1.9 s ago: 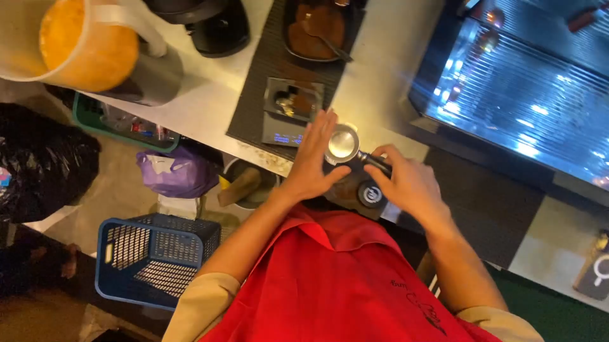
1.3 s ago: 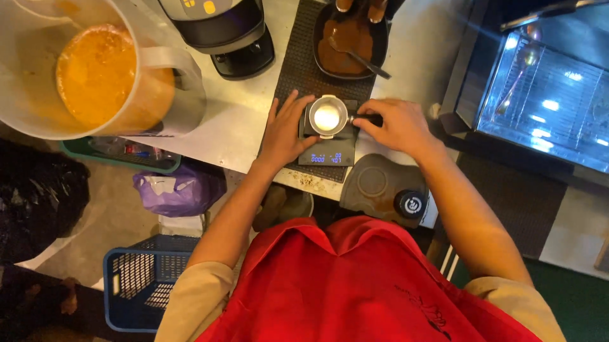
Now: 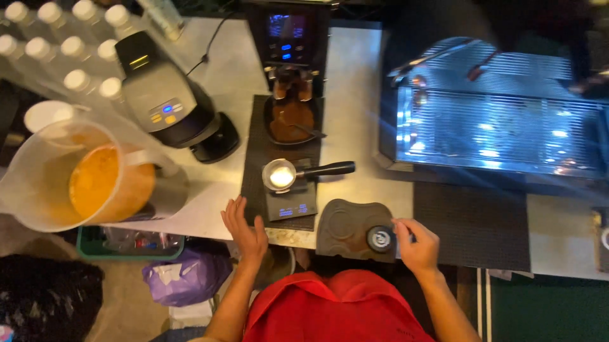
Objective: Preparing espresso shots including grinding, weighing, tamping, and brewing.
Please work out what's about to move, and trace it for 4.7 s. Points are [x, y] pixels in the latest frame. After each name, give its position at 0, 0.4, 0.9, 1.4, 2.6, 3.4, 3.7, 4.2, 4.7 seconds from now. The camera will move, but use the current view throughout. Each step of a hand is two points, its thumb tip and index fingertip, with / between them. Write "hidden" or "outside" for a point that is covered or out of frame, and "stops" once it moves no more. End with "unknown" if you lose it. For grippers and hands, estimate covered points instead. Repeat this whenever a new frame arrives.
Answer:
left hand: [258, 214]/[246, 199] [485, 249]/[484, 234] [502, 221]/[496, 199] [511, 219]/[506, 197] [558, 221]/[554, 203] [557, 222]/[553, 204] [553, 225]/[553, 203] [562, 229]/[557, 204] [557, 224]/[553, 205]
right hand: [398, 221]/[392, 222] [512, 217]/[512, 211] [503, 224]/[506, 203] [512, 224]/[517, 202] [560, 229]/[564, 206] [563, 229]/[565, 207] [566, 229]/[562, 210] stops

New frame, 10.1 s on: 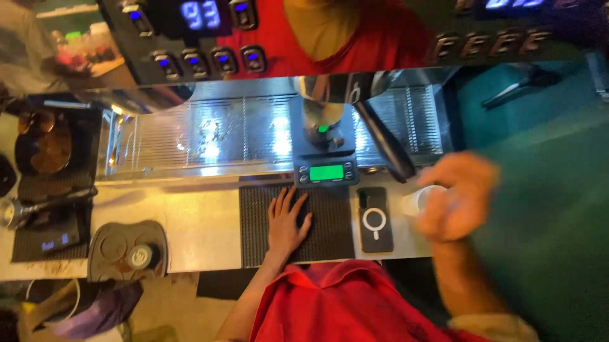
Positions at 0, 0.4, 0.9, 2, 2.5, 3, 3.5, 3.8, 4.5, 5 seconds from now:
spouted steel portafilter with black handle: [371, 122] [371, 122] [371, 122] [383, 123] [293, 102] [310, 127] [299, 104] [302, 106] [314, 172] [92, 296]
black scale with green display: [324, 153] [324, 153] [325, 153] [220, 159] stops
left hand: [310, 212]/[306, 194] [305, 212]/[301, 193] [316, 188]/[290, 156] [238, 214]/[223, 199] [281, 220]/[282, 212] [279, 224]/[282, 215] [278, 228]/[282, 221] [277, 228]/[281, 221] [244, 244]/[248, 238] outside/[99, 329]
right hand: [429, 194]/[426, 184] [499, 148]/[550, 82] [361, 159]/[365, 138] [396, 112]/[357, 128] [283, 103]/[293, 89] [296, 138]/[299, 125] [287, 112]/[292, 95] [290, 116]/[296, 96] [328, 203]/[308, 195] [110, 299]/[106, 307]

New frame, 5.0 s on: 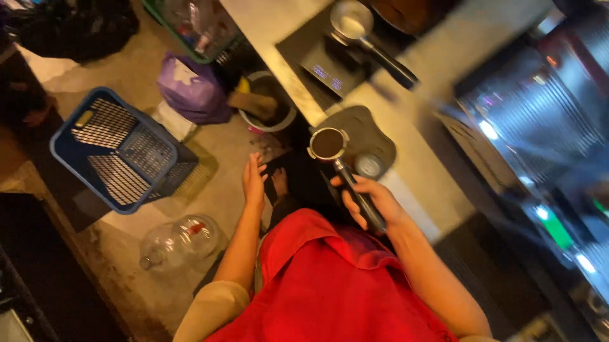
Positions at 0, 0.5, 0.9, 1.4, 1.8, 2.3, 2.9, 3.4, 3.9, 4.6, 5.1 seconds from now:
spouted steel portafilter with black handle: [338, 162] [278, 112] [288, 117] [281, 116] [281, 117] [284, 116] [275, 112] [294, 154] [449, 248] [456, 226] [456, 226]
brown knock stick with yellow cloth: [252, 103] [233, 85] [229, 73] [248, 82] [256, 80] [268, 92] [223, 92] [249, 101] stops
left hand: [251, 154]/[258, 155] [216, 71]/[221, 80] [205, 56]/[223, 71] [255, 86]/[264, 96] [247, 89]/[245, 89] [251, 117]/[270, 98] [194, 82]/[204, 93] [290, 128]/[302, 114] [418, 257]/[426, 246] [405, 250]/[435, 243] [381, 184]/[395, 175]
right hand: [355, 187]/[336, 182] [275, 132]/[277, 109] [275, 132]/[276, 118] [271, 135]/[265, 116] [278, 130]/[269, 121] [275, 120]/[267, 113] [271, 130]/[275, 109] [284, 153]/[284, 140] [455, 283]/[461, 272] [479, 266]/[484, 258] [469, 203]/[472, 199]

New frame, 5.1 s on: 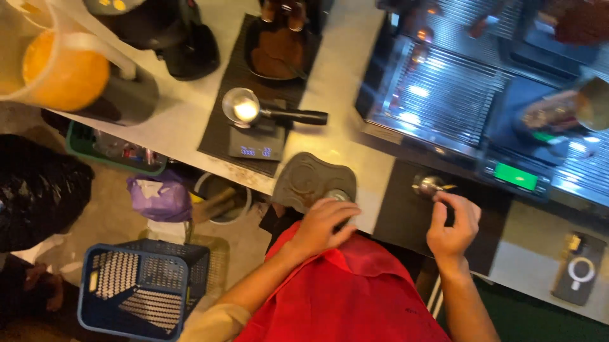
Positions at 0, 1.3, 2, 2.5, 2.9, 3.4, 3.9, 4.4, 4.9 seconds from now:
metal spoon: hidden [288, 33] [301, 36] [300, 59] [281, 75] [300, 48] [304, 47] [301, 60] [275, 104]
left hand: [355, 226]/[361, 211] [219, 117]/[221, 114] [219, 118]/[221, 116] [218, 117]/[220, 115] [219, 116]/[220, 115] [217, 116]/[219, 115] [218, 116]/[220, 115] [218, 117]/[220, 116] [211, 113]/[215, 111]
right hand: [436, 200]/[437, 194] [294, 48]/[294, 37] [317, 44]/[310, 37] [317, 55]/[311, 53] [303, 61]/[297, 58] [310, 60]/[305, 50] [323, 50]/[315, 43] [316, 53]/[309, 52] [281, 100]/[274, 94]

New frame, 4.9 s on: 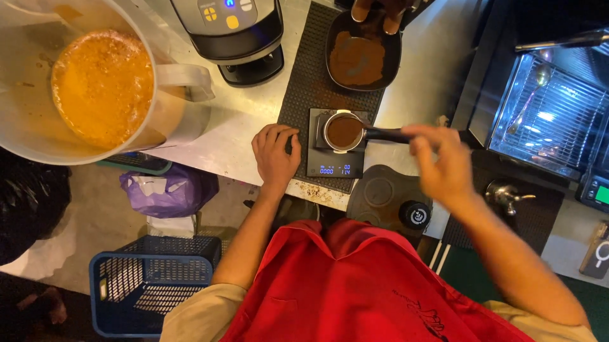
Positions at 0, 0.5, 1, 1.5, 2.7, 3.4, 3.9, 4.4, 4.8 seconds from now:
steel portafilter with black handle: [360, 133] [360, 133] [360, 133] [360, 133] [398, 183] [369, 235] [365, 234] [369, 232] [370, 233]
metal spoon: [385, 132] [417, 77] [388, 72] [397, 92] [377, 69] [377, 69] hidden hidden hidden
round black tamper with logo: [415, 215] [415, 215] [415, 215] [415, 215] [415, 215] [415, 215] [416, 213] [379, 237] [378, 234]
left hand: [293, 135]/[297, 132] [294, 136]/[297, 132] [293, 136]/[297, 133] [294, 135]/[296, 134] [300, 135]/[298, 130] [370, 251]/[396, 227] [400, 220]/[428, 203] [372, 253]/[392, 227] [369, 253]/[387, 223]
right hand: [417, 139]/[403, 129] [456, 91]/[446, 81] [420, 72]/[409, 68] [444, 95]/[429, 88] [416, 200]/[411, 221] [364, 258]/[350, 266] [371, 255]/[362, 266] [378, 257]/[371, 268] [379, 257]/[371, 268]

